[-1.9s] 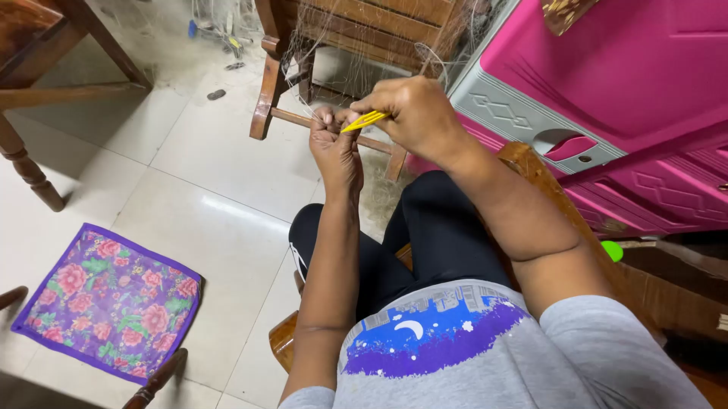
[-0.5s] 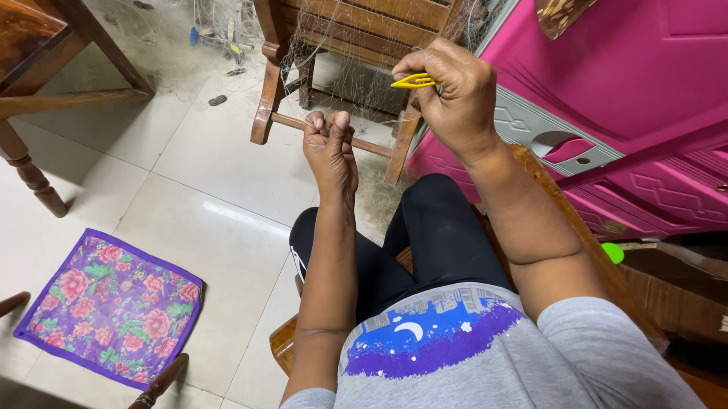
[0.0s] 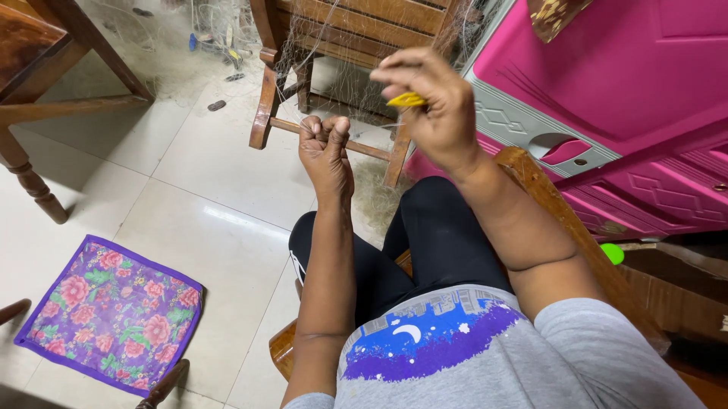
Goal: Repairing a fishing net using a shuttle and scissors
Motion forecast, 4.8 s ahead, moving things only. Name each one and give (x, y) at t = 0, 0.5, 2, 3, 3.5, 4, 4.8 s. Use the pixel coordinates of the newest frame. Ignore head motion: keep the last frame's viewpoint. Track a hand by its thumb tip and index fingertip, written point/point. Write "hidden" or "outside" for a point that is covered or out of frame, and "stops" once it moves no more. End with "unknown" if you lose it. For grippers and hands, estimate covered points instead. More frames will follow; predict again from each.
yellow netting shuttle: (408, 100) (370, 119) (363, 121) (377, 108) (371, 112) (371, 113) (366, 40)
clear nylon fishing net: (345, 64) (349, 58) (347, 55) (343, 53) (343, 55) (344, 54) (344, 47)
left hand: (344, 121)/(319, 130) (345, 122)/(320, 131) (330, 118)/(322, 125) (326, 113)/(316, 123) (312, 119)/(317, 122) (334, 113)/(320, 121) (332, 108)/(314, 117)
right hand: (385, 87)/(373, 75) (360, 116)/(353, 116) (343, 108)/(342, 110) (354, 98)/(352, 99) (345, 105)/(344, 106) (347, 106)/(345, 106) (342, 68)/(335, 67)

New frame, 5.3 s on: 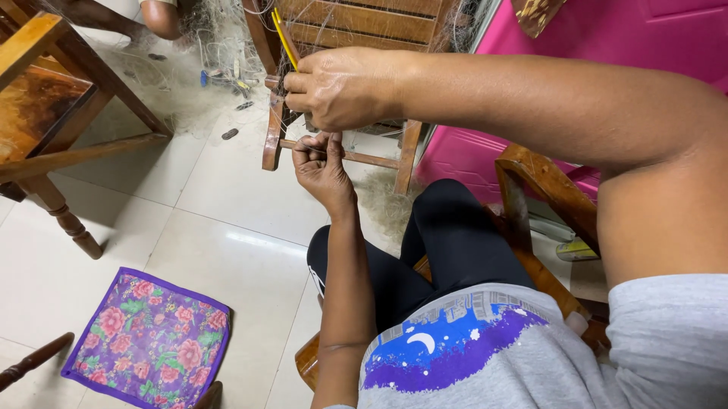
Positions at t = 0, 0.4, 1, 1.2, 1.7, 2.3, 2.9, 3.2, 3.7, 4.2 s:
yellow netting shuttle: (293, 62) (295, 65) (320, 90) (320, 93) (354, 127) (395, 237) (407, 222) (372, 218) (383, 113) (388, 116)
clear nylon fishing net: (347, 40) (353, 38) (354, 56) (356, 57) (356, 80) (358, 83) (358, 83) (362, 82) (354, 74) (353, 76)
left hand: (335, 135)/(317, 143) (339, 138)/(322, 143) (338, 138)/(324, 141) (338, 137)/(323, 148) (337, 136)/(325, 145) (337, 142)/(320, 151) (342, 140)/(324, 154) (357, 142)/(340, 160) (345, 138)/(328, 149) (348, 140)/(333, 150)
right hand: (311, 110)/(332, 111) (310, 114)/(315, 114) (343, 142)/(337, 146) (345, 150)/(345, 145) (357, 171)/(370, 174) (392, 235)/(381, 237) (389, 217)/(379, 215) (349, 214)/(344, 210) (369, 102)/(355, 99) (370, 111)/(366, 98)

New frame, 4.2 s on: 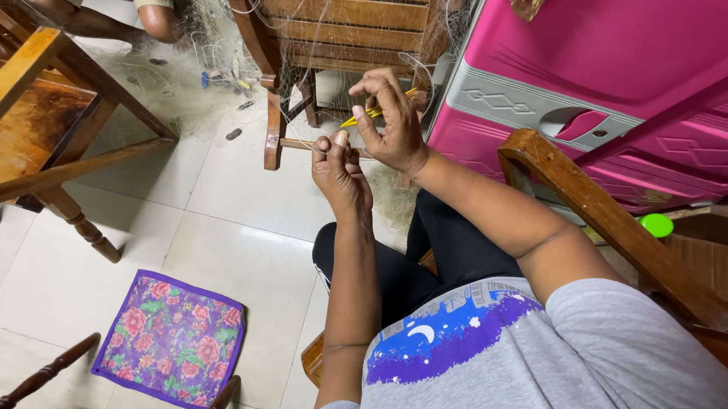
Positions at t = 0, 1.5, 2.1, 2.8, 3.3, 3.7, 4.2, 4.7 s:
yellow netting shuttle: (375, 110) (424, 128) (413, 178) (428, 159) (373, 116) (368, 102) (348, 120) (361, 149)
left hand: (340, 136)/(326, 147) (346, 135)/(329, 144) (361, 141)/(341, 155) (343, 138)/(324, 156) (330, 142)/(312, 157) (334, 145)/(315, 157) (339, 146)/(325, 147) (347, 141)/(332, 146)
right hand: (356, 107)/(352, 93) (431, 125)/(417, 124) (378, 174)/(375, 173) (400, 155)/(379, 145) (390, 123)/(332, 125) (353, 113)/(340, 121) (339, 137)/(337, 135) (366, 160)/(364, 158)

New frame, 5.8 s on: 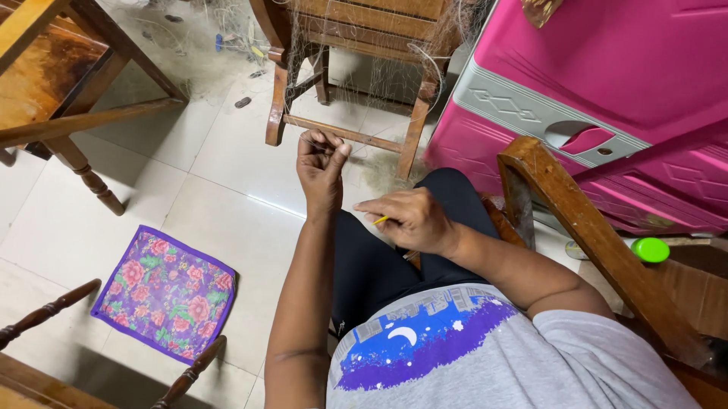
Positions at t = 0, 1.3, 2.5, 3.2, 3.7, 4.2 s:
yellow netting shuttle: (388, 217) (333, 142) (405, 50) (390, 76) (354, 53) (334, 42)
clear nylon fishing net: (358, 59) (353, 66) (335, 58) (327, 52) (315, 51) (302, 53)
left hand: (348, 143)/(322, 140) (295, 151)/(326, 144) (287, 155)/(277, 148) (282, 156)/(282, 145) (288, 157)/(288, 143) (288, 163)/(285, 144)
right hand: (367, 215)/(353, 210) (334, 146)/(327, 134) (404, 51)/(406, 51) (354, 99)/(349, 96) (326, 71)/(325, 86) (324, 68)/(324, 80)

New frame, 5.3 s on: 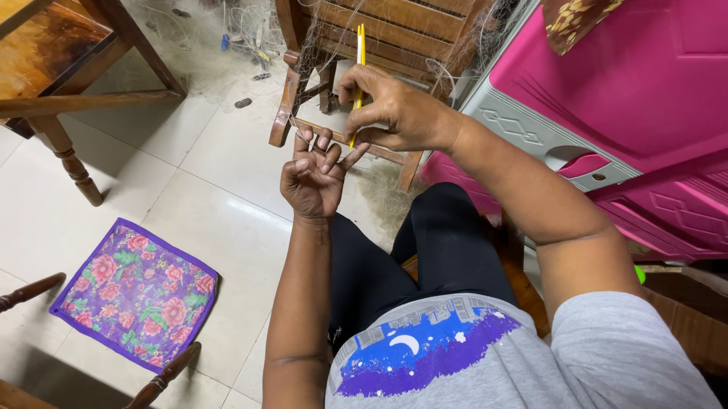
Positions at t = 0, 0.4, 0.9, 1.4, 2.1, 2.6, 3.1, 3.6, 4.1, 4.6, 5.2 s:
yellow netting shuttle: (358, 86) (353, 94) (344, 197) (361, 271) (356, 132) (353, 135) (349, 196) (399, 196) (405, 202) (419, 208) (420, 197)
clear nylon fishing net: (347, 57) (365, 67) (361, 72) (365, 77) (368, 74) (368, 75) (367, 75) (371, 77) (373, 79) (375, 74) (381, 72)
left hand: (307, 161)/(308, 139) (308, 166)/(307, 141) (318, 163)/(306, 144) (353, 143)/(315, 148) (338, 142)/(319, 149) (299, 132)/(324, 147) (339, 128)/(340, 146) (338, 142)/(324, 151) (338, 146)/(324, 150) (339, 146)/(321, 150) (358, 130)/(330, 152)
right hand: (345, 138)/(345, 139) (349, 137)/(337, 141) (344, 234)/(323, 237) (346, 310)/(331, 311) (355, 135)/(352, 124) (355, 134)/(354, 125) (343, 243)/(325, 238) (388, 197)/(387, 178) (389, 197)/(382, 192) (398, 198)/(389, 198) (384, 195)/(375, 197)

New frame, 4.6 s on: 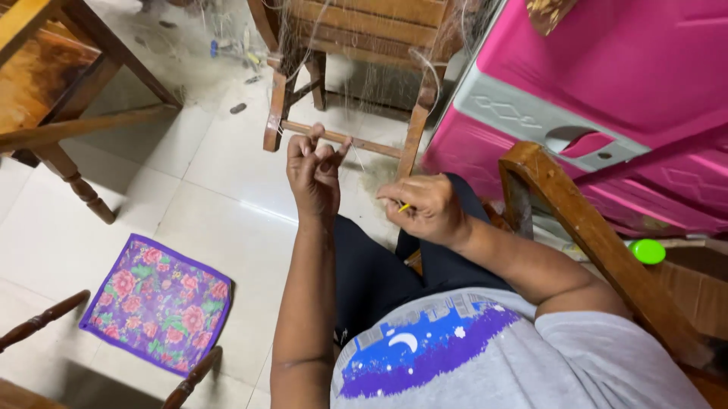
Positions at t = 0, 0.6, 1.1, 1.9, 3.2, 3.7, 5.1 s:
yellow netting shuttle: (408, 206) (406, 195) (384, 141) (458, 125) (379, 79) (369, 83) (453, 27)
clear nylon fishing net: (350, 70) (357, 67) (351, 60) (349, 62) (345, 45) (338, 49) (345, 62)
left hand: (323, 148)/(305, 155) (340, 130)/(314, 156) (330, 112)/(306, 141) (324, 115)/(305, 136) (319, 113)/(309, 135) (326, 113)/(314, 141) (307, 112)/(295, 142)
right hand: (386, 197)/(376, 198) (369, 197)/(360, 199) (353, 150)/(340, 137) (396, 134)/(407, 149) (334, 74)/(339, 58) (329, 81)/(337, 60) outside

